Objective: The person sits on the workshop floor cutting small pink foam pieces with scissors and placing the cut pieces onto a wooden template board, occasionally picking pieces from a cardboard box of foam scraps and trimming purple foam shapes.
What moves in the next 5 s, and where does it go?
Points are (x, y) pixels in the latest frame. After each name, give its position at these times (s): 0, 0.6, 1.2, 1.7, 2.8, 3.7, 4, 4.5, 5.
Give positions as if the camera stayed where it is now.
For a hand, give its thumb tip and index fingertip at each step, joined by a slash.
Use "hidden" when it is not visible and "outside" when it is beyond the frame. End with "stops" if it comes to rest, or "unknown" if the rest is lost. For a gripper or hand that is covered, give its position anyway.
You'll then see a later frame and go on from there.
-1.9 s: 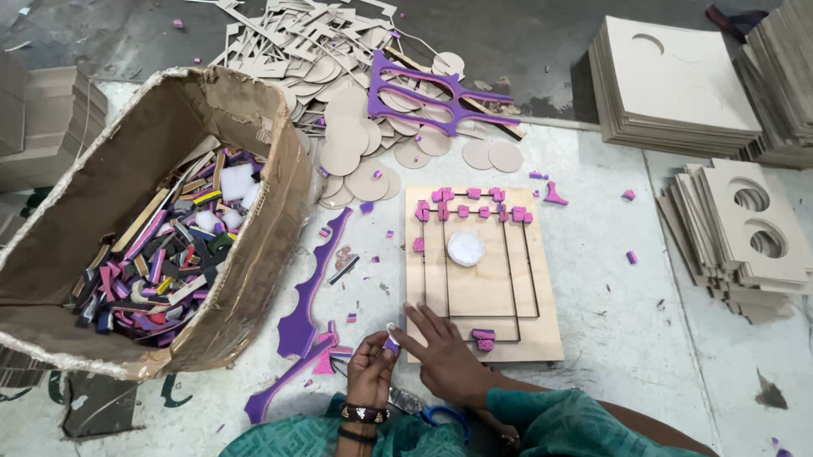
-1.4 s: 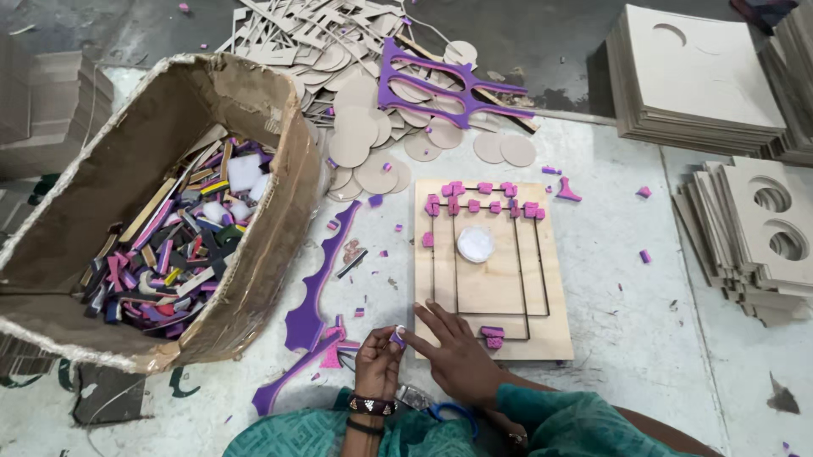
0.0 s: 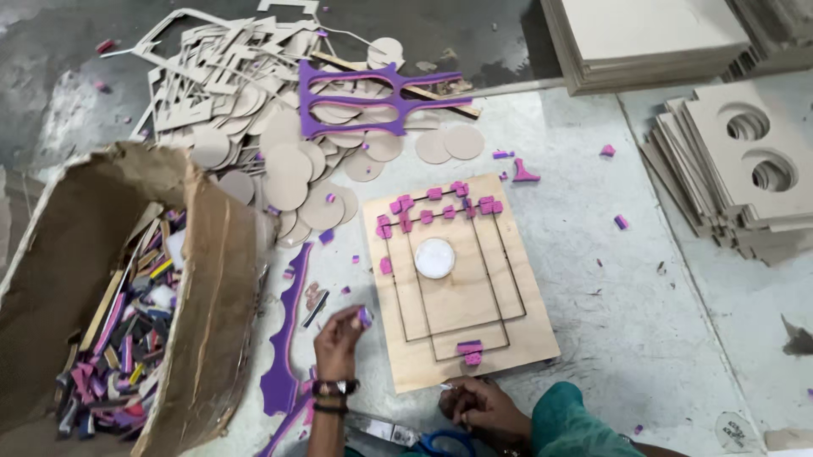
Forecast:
small pink and purple foam block: (365, 316) (394, 254) (395, 259) stops
small pink and purple foam block: hidden hidden hidden hidden hidden (313, 396) (297, 411) outside outside
left hand: (360, 322)/(358, 308) (390, 257)/(400, 240) (396, 265)/(411, 259) (382, 252)/(399, 242) (350, 254)/(353, 248) (313, 394)/(301, 372) (289, 417)/(268, 403) outside outside
right hand: (464, 417)/(447, 388) (472, 402)/(457, 376) (473, 401)/(458, 376) (472, 400)/(458, 373) (468, 398)/(453, 367) (439, 351)/(436, 323) (446, 363)/(416, 325) (409, 452)/(375, 421) outside/(382, 448)

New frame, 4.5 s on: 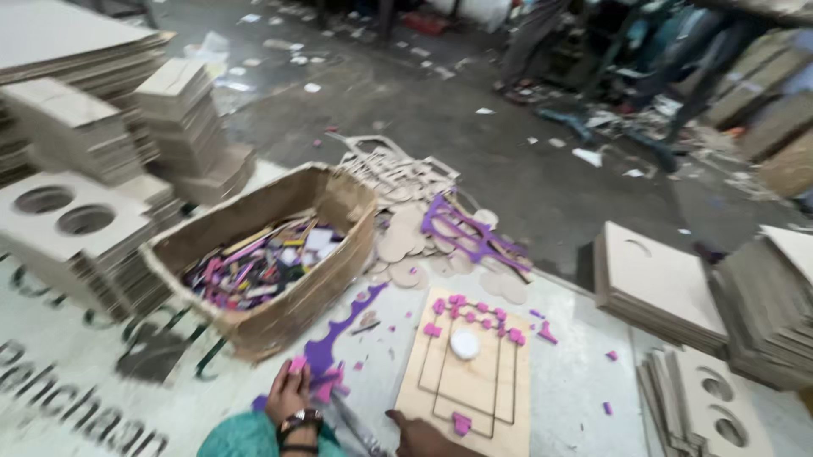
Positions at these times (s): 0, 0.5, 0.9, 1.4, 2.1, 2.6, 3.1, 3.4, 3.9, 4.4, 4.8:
blue-handled scissors: (363, 434) (363, 434) (373, 438) (388, 386) (381, 415) (388, 419) stops
small pink and purple foam block: (299, 366) (312, 357) (313, 378) (298, 403) (330, 342) (383, 355) (392, 363) (390, 367) (387, 358) (400, 372) (389, 362)
left hand: (296, 359)/(287, 347) (311, 369)/(301, 345) (311, 388)/(302, 369) (299, 421)/(279, 393) (334, 346)/(328, 329) (382, 356)/(386, 345) (388, 367)/(393, 359) (386, 370)/(392, 362) (381, 361)/(388, 350) (391, 374)/(398, 365) (381, 368)/(387, 357)
right hand: (403, 438)/(387, 405) outside/(385, 424) outside/(415, 413) (417, 425)/(429, 366) (408, 448)/(410, 395) (412, 391)/(414, 353) (411, 389)/(406, 339) (417, 382)/(406, 342) (415, 386)/(408, 345) (425, 382)/(416, 335) (414, 398)/(401, 358)

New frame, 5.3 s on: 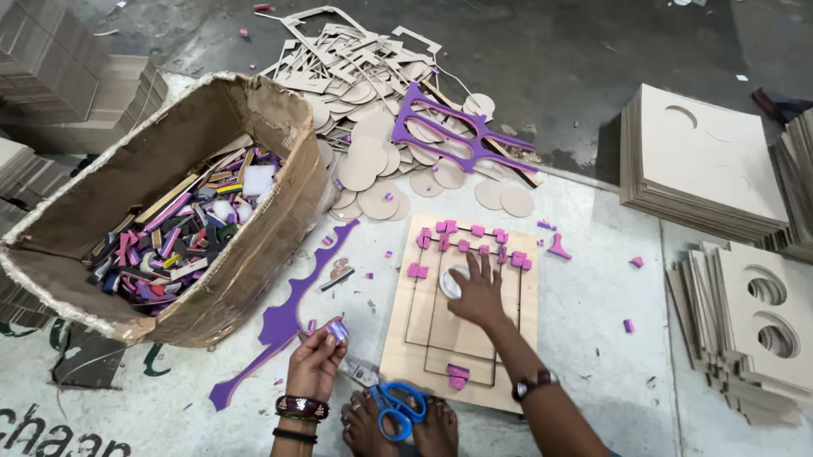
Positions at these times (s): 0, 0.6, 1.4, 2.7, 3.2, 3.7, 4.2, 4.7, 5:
blue-handled scissors: (368, 381) (368, 381) (368, 381) (368, 381) (368, 381) (368, 381) (364, 371) (388, 315) (367, 344)
small pink and purple foam block: (337, 331) (376, 318) (376, 326) (407, 301) stops
flared pink foam offcut: (307, 355) (307, 355) (307, 355) (307, 355) (307, 355) (307, 355) (307, 349) (274, 292) (254, 317)
left hand: (331, 337)/(337, 321) (373, 322)/(373, 309) (368, 331)/(380, 316) (413, 292)/(412, 287) (414, 296)/(413, 292) (294, 319)/(289, 315) (324, 363)/(303, 358) (276, 311)/(275, 293) (249, 343)/(249, 324)
right hand: (453, 304)/(452, 270) (466, 288)/(472, 266) (414, 361)/(384, 325) (589, 272)/(603, 248) (561, 271)/(574, 248) (406, 363)/(398, 333) (384, 400)/(384, 350) (398, 376)/(420, 291) (378, 397)/(391, 313)

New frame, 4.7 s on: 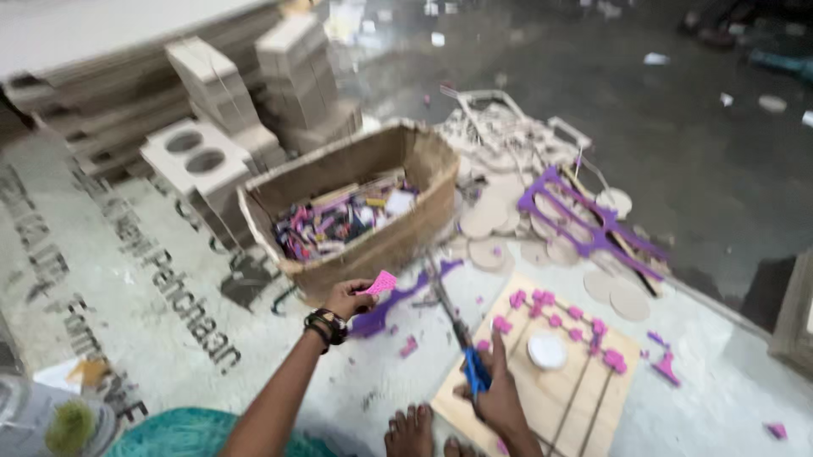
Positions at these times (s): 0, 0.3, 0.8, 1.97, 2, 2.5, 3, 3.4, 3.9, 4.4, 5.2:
blue-handled scissors: (462, 338) (436, 354) (413, 360) (407, 367) (407, 367) (413, 361) (411, 364) (415, 362) (411, 372) stops
flared pink foam offcut: (380, 284) (364, 290) (375, 310) (365, 315) (366, 315) (365, 314) (368, 317) (339, 299) (339, 313) (370, 304) (391, 328)
left hand: (379, 294)/(383, 281) (358, 299)/(362, 288) (362, 316)/(366, 306) (359, 318)/(353, 301) (360, 318)/(354, 302) (356, 320)/(356, 303) (360, 322)/(360, 309) (323, 302)/(325, 280) (325, 304)/(330, 282) (342, 312)/(342, 303) (367, 334)/(372, 323)
right hand: (453, 391)/(498, 328) (429, 402)/(466, 334) (409, 414)/(446, 345) (407, 415)/(428, 349) (409, 414)/(428, 350) (415, 428)/(439, 348) (408, 428)/(436, 349) (435, 425)/(441, 348) (424, 426)/(437, 353) (421, 423)/(435, 353) (408, 419)/(429, 351)

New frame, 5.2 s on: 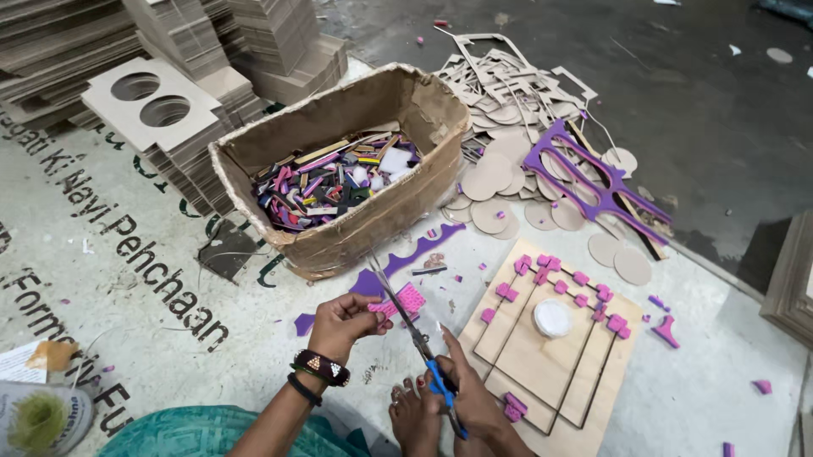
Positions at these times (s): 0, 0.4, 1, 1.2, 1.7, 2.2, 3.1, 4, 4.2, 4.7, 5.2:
blue-handled scissors: (423, 348) (421, 346) (423, 337) (429, 338) (425, 344) (431, 343) (428, 347) (437, 347) (433, 351) (429, 354) (465, 319)
flared pink foam offcut: (396, 303) (382, 307) (366, 295) (361, 291) (376, 301) (385, 307) (379, 318) (371, 312) (374, 324) (374, 322) (363, 299)
left hand: (375, 315)/(379, 301) (373, 310)/(379, 302) (354, 296)/(360, 279) (357, 296)/(354, 275) (368, 301)/(372, 288) (361, 311)/(376, 300) (370, 307)/(376, 309) (363, 306)/(378, 295) (367, 314)/(384, 307) (366, 312)/(383, 308) (364, 306)/(370, 273)
right hand: (425, 405)/(442, 329) (422, 394)/(435, 340) (426, 382)/(445, 337) (428, 387)/(454, 328) (418, 404)/(453, 324) (416, 416)/(457, 319) (431, 380)/(449, 329) (430, 409)/(472, 322) (428, 414)/(466, 321) (426, 390)/(451, 327) (454, 365)/(491, 314)

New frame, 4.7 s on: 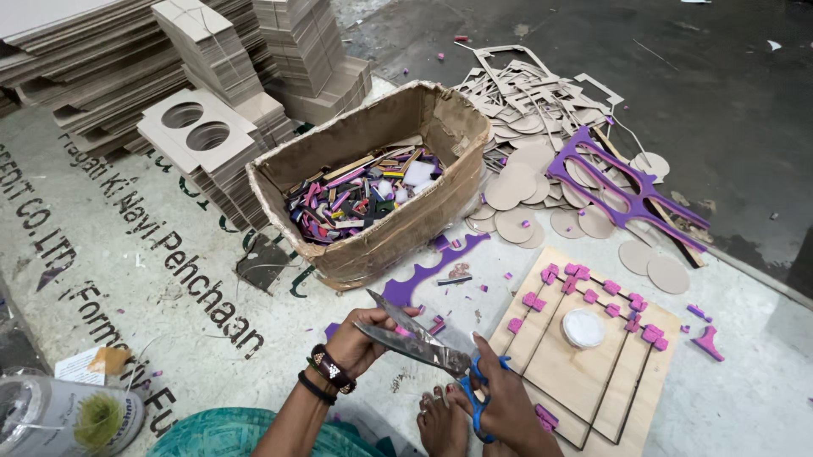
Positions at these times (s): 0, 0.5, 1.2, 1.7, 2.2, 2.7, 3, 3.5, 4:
blue-handled scissors: (455, 362) (490, 327) (447, 354) (441, 359) (430, 371) (433, 374) (429, 369) (433, 367) (443, 374)
flared pink foam offcut: (400, 330) (389, 307) (389, 294) (406, 307) (389, 311) (401, 325) (400, 320) (379, 321) (395, 314)
left hand: (392, 321)/(408, 316) (390, 314)/(395, 282) (385, 307)/(382, 281) (398, 317)/(397, 307) (377, 316)/(400, 291) (396, 332)/(413, 309) (389, 322)/(408, 302) (373, 305)/(398, 304) (390, 313)/(394, 302)
right hand: (452, 398)/(476, 335) (479, 373)/(516, 323) (462, 385)/(464, 341) (444, 410)/(458, 342) (447, 414)/(443, 357) (440, 419)/(438, 360) (430, 417)/(433, 366) (439, 405)/(451, 355) (451, 409)/(469, 357)

